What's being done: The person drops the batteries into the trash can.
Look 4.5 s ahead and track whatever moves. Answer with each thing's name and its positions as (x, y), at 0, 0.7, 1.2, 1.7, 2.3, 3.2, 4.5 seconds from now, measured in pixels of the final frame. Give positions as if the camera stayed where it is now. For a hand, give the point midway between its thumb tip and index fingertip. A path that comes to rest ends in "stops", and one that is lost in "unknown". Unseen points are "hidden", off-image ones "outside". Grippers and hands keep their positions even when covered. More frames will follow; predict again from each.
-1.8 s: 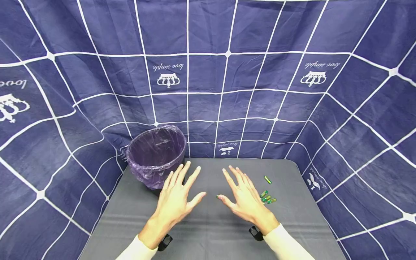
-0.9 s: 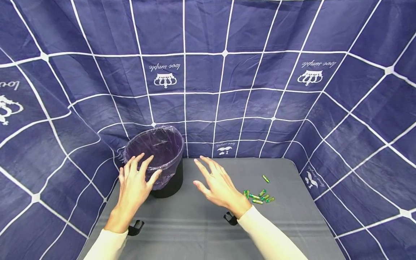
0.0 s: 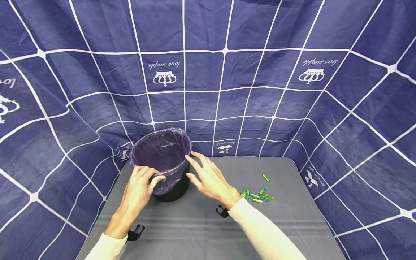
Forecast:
black trash can with purple liner: (162, 163) (179, 171) (182, 172) stops
left hand: (156, 180) (169, 189) (167, 185) (162, 170) (160, 153) stops
right hand: (183, 166) (194, 177) (198, 180) (198, 179) (197, 178) (224, 181) (214, 202)

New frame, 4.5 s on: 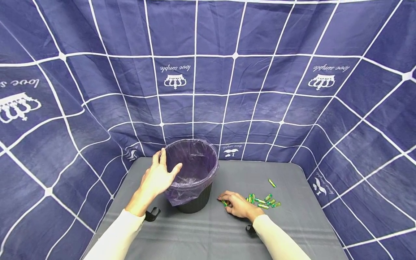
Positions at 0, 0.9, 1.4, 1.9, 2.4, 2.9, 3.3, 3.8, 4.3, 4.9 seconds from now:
green and gold battery: (224, 203) (229, 185) (229, 164) (213, 151) (205, 146) (202, 144) hidden hidden hidden hidden
right hand: (220, 205) (224, 188) (225, 166) (208, 152) (199, 146) (197, 145) (203, 147) (215, 157) (231, 177) (243, 199)

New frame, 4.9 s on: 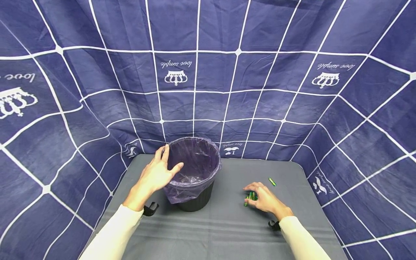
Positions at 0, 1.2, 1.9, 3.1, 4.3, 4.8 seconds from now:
green and gold battery: (246, 201) (246, 202) (242, 195) (227, 162) (200, 140) (200, 142)
right hand: (243, 198) (244, 205) (241, 198) (225, 163) (196, 141) (196, 140)

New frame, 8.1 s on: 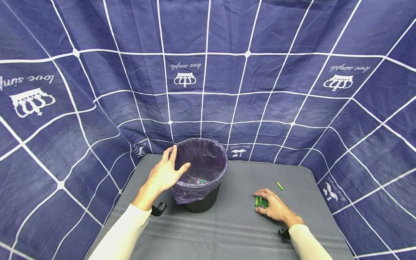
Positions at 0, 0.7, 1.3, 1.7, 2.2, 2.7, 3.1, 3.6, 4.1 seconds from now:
green and gold battery: (257, 201) (257, 202) (256, 201) (255, 198) (252, 192) (249, 185) (245, 178) (239, 168) (235, 162)
right hand: (254, 205) (253, 206) (252, 204) (252, 201) (249, 195) (245, 187) (243, 179) (236, 169) (231, 162)

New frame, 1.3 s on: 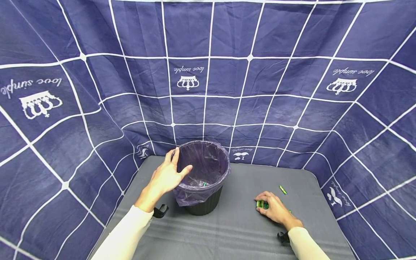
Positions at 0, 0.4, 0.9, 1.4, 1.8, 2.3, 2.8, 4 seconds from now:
green and gold battery: (258, 204) (257, 201) (254, 195) (251, 188) (247, 180) (241, 171) (236, 164) (220, 148)
right hand: (255, 207) (254, 204) (251, 198) (247, 190) (245, 182) (238, 172) (233, 164) (215, 147)

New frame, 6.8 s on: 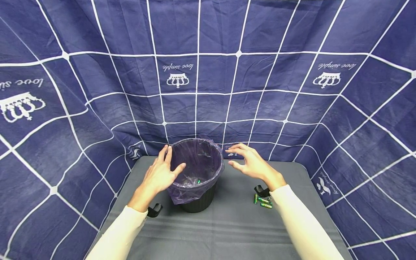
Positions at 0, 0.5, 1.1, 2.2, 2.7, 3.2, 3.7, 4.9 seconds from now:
green and gold battery: (255, 199) (255, 199) (255, 199) (255, 199) (255, 199) (254, 200) (254, 199) (250, 179)
right hand: (226, 158) (237, 170) (249, 185) (253, 203) (252, 205) (253, 203) (252, 202) (248, 181)

